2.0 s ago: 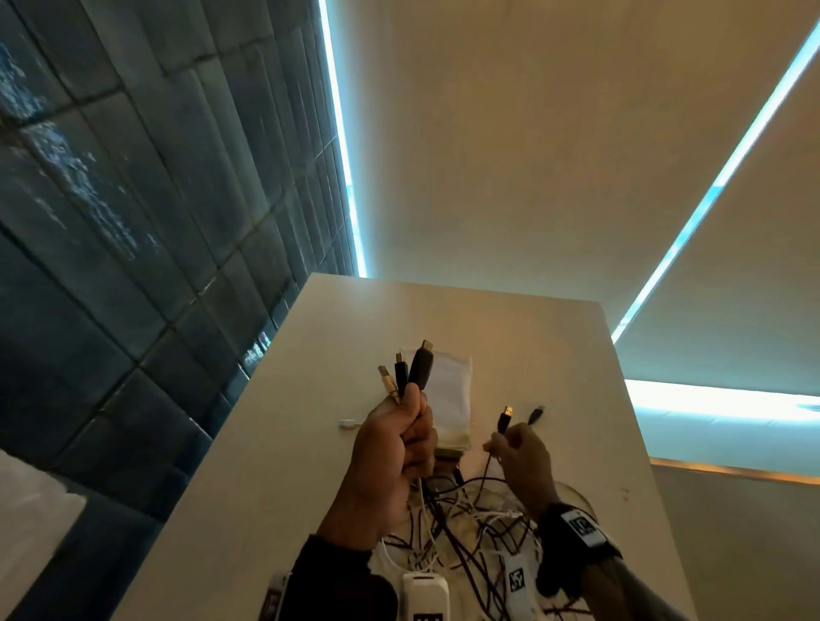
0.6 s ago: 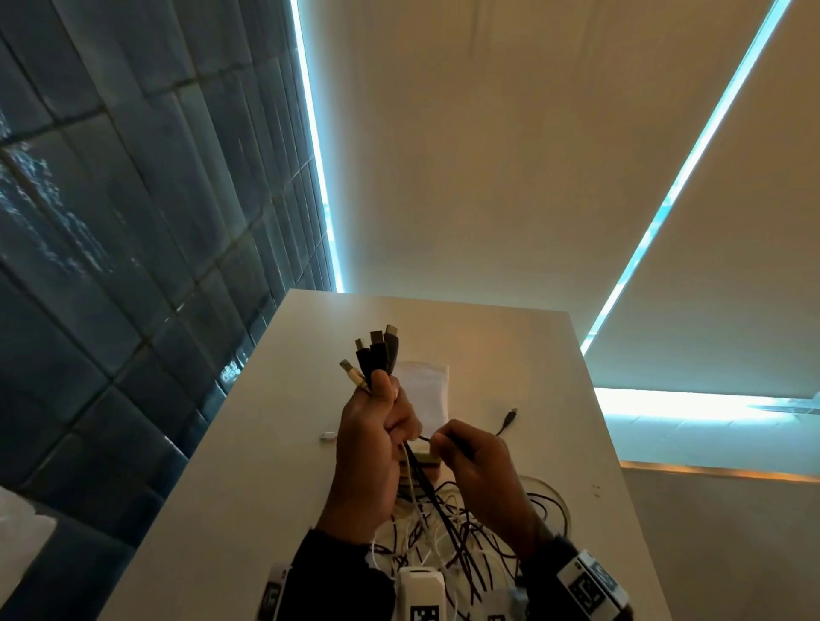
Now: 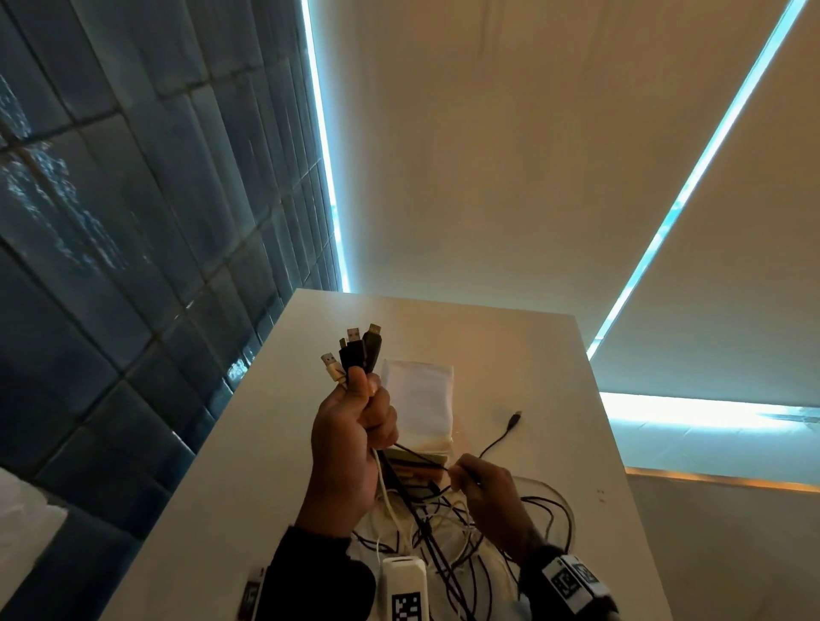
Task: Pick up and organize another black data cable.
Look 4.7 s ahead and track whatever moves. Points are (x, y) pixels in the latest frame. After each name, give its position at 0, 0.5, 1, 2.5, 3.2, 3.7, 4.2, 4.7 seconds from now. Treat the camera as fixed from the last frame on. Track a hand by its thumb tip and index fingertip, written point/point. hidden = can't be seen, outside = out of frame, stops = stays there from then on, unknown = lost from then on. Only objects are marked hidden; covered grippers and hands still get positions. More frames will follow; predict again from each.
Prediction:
bundle of black and white data cables: (357, 365) (374, 374) (377, 358) (362, 354) (357, 355) (361, 366) (351, 357) (364, 358)
black data cable: (416, 455) (435, 399) (421, 414) (414, 398) (403, 404) (405, 386) (396, 397) (397, 403)
left hand: (360, 368)/(372, 400) (375, 375)/(400, 397) (370, 360)/(387, 392) (361, 356)/(377, 380) (351, 359)/(365, 390) (358, 370)/(375, 395) (348, 358)/(364, 380) (357, 360)/(373, 390)
right hand: (452, 469)/(455, 490) (460, 409)/(458, 422) (438, 450)/(435, 460) (418, 451)/(421, 459) (443, 471)/(441, 491) (442, 400)/(443, 412) (420, 457)/(418, 466) (434, 458)/(426, 478)

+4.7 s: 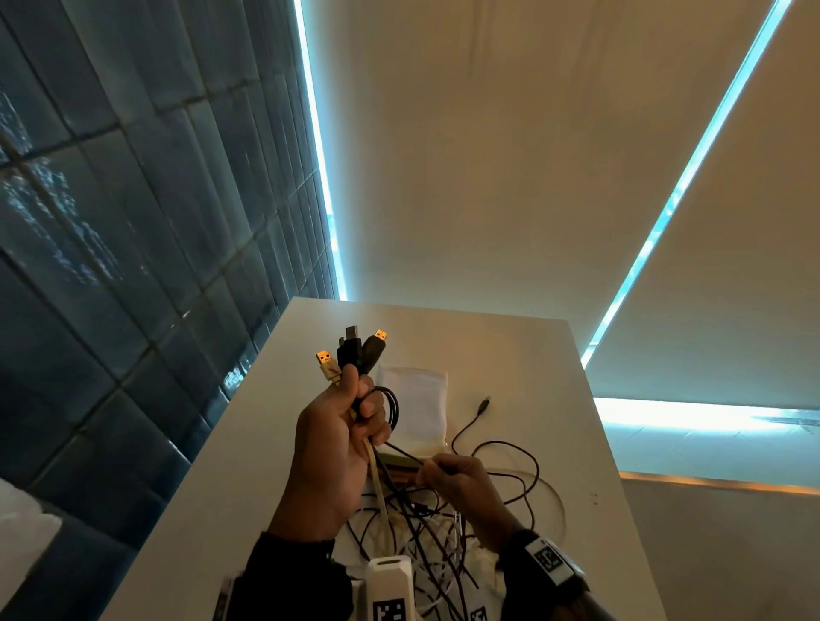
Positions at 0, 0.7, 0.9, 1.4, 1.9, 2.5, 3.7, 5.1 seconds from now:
bundle of black and white data cables: (355, 362) (344, 369) (346, 369) (345, 364) (333, 362) (333, 367) (338, 368) (318, 351)
black data cable: (389, 407) (381, 411) (375, 412) (381, 406) (371, 405) (371, 409) (367, 413) (362, 392)
left hand: (348, 365)/(364, 394) (345, 372)/(366, 394) (343, 373)/(375, 383) (342, 368)/(358, 393) (329, 365)/(346, 391) (330, 369)/(351, 390) (337, 371)/(351, 398) (315, 353)/(331, 377)
right hand: (427, 461)/(419, 482) (407, 404)/(399, 414) (387, 434)/(383, 442) (410, 468)/(408, 493) (430, 449)/(422, 461) (387, 434)/(384, 440) (434, 417)/(429, 425) (424, 472)/(422, 494)

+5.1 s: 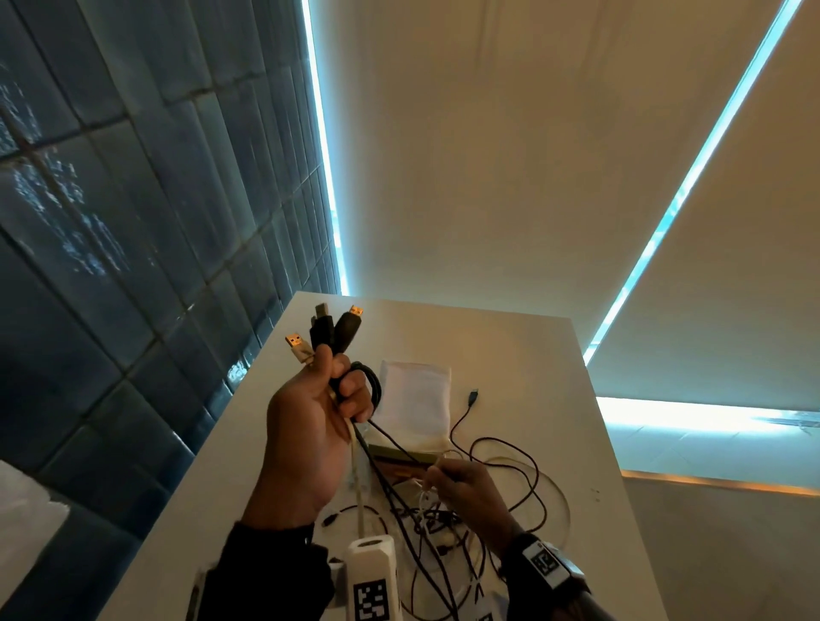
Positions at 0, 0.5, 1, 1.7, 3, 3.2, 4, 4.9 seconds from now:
bundle of black and white data cables: (328, 343) (359, 366) (351, 355) (339, 356) (339, 355) (342, 353) (369, 370) (351, 356)
black data cable: (369, 385) (379, 406) (390, 391) (377, 396) (383, 393) (385, 390) (390, 412) (392, 394)
left hand: (324, 346)/(340, 370) (359, 373)/(383, 388) (346, 356)/(359, 380) (332, 361)/(347, 388) (335, 361)/(347, 388) (336, 359)/(351, 387) (370, 377)/(399, 391) (343, 361)/(358, 392)
right hand: (429, 466)/(426, 488) (421, 401)/(417, 409) (418, 451)/(410, 469) (423, 465)/(421, 488) (426, 453)/(423, 478) (423, 459)/(417, 482) (416, 419)/(416, 421) (418, 459)/(414, 483)

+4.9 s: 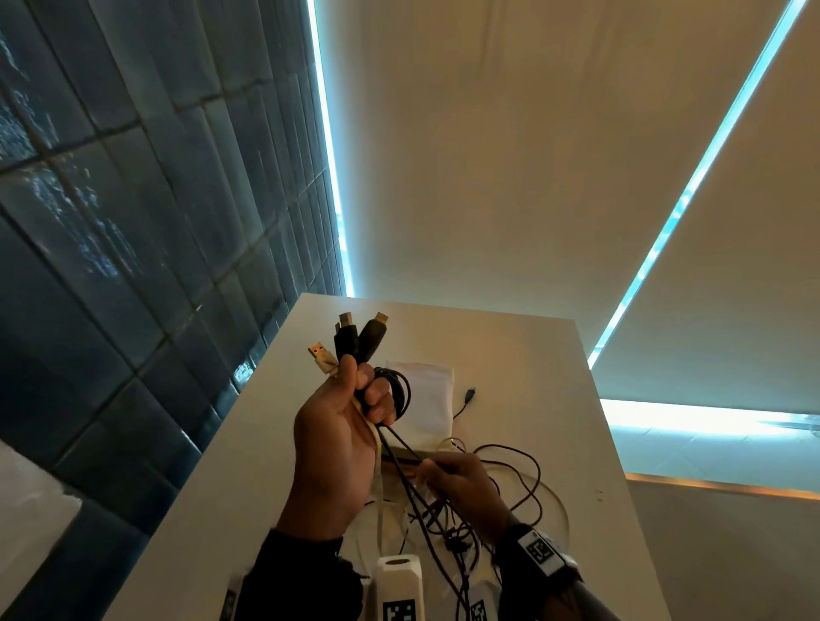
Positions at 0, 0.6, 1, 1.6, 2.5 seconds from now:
bundle of black and white data cables: (354, 352) (369, 371) (366, 363) (358, 360) (376, 357)
black data cable: (395, 391) (396, 415) (398, 403) stops
left hand: (346, 358)/(360, 387) (366, 376)/(381, 399) (363, 368)/(382, 387) (355, 365)/(369, 393) (373, 362)/(403, 378)
right hand: (421, 456)/(416, 480) (441, 403)/(438, 408) (409, 441)/(407, 446) (425, 457)/(421, 482) (420, 404)/(411, 423)

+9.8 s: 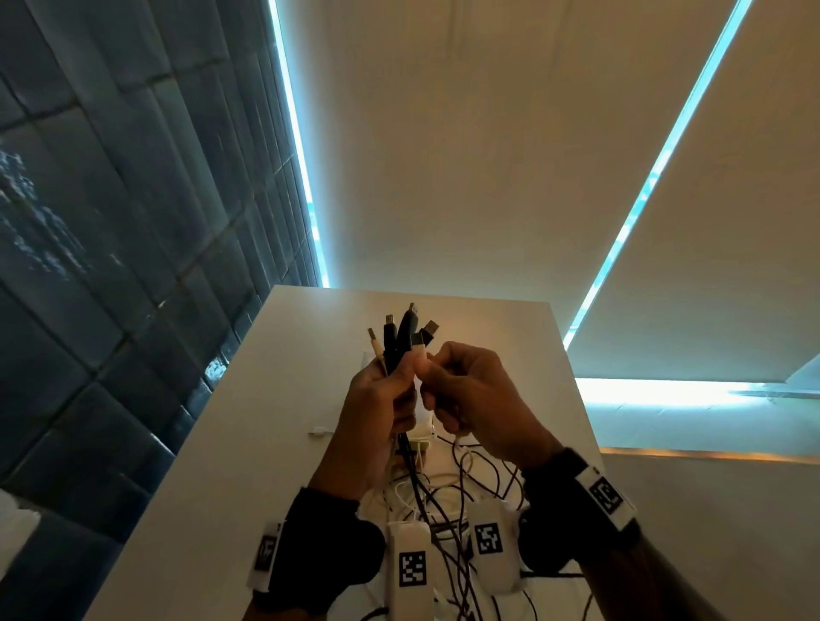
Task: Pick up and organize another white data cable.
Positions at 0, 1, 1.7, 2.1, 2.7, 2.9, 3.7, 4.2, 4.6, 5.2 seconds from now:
bundle of black and white data cables: (398, 350) (345, 339) (343, 355) (348, 347) (340, 348) (336, 351) (325, 345) (320, 341) (309, 346) (314, 344)
white data cable: (424, 391) (398, 432) (380, 381) (384, 422) (381, 405) (376, 403) (376, 390) (370, 391) (355, 400) (363, 390)
left hand: (411, 354)/(425, 366) (345, 340)/(364, 372) (347, 356)/(379, 377) (342, 349)/(364, 377) (345, 353)/(360, 374) (344, 358)/(357, 374) (329, 351)/(345, 366) (327, 347)/(341, 363) (316, 353)/(331, 370) (323, 348)/(339, 366)
right hand: (422, 360)/(425, 377) (416, 437)/(417, 459) (403, 389)/(401, 402) (395, 432)/(395, 456) (420, 454)/(415, 474) (433, 461)/(429, 483) (383, 436)/(388, 457) (406, 446)/(411, 468) (419, 409)/(413, 425) (369, 428)/(368, 442)

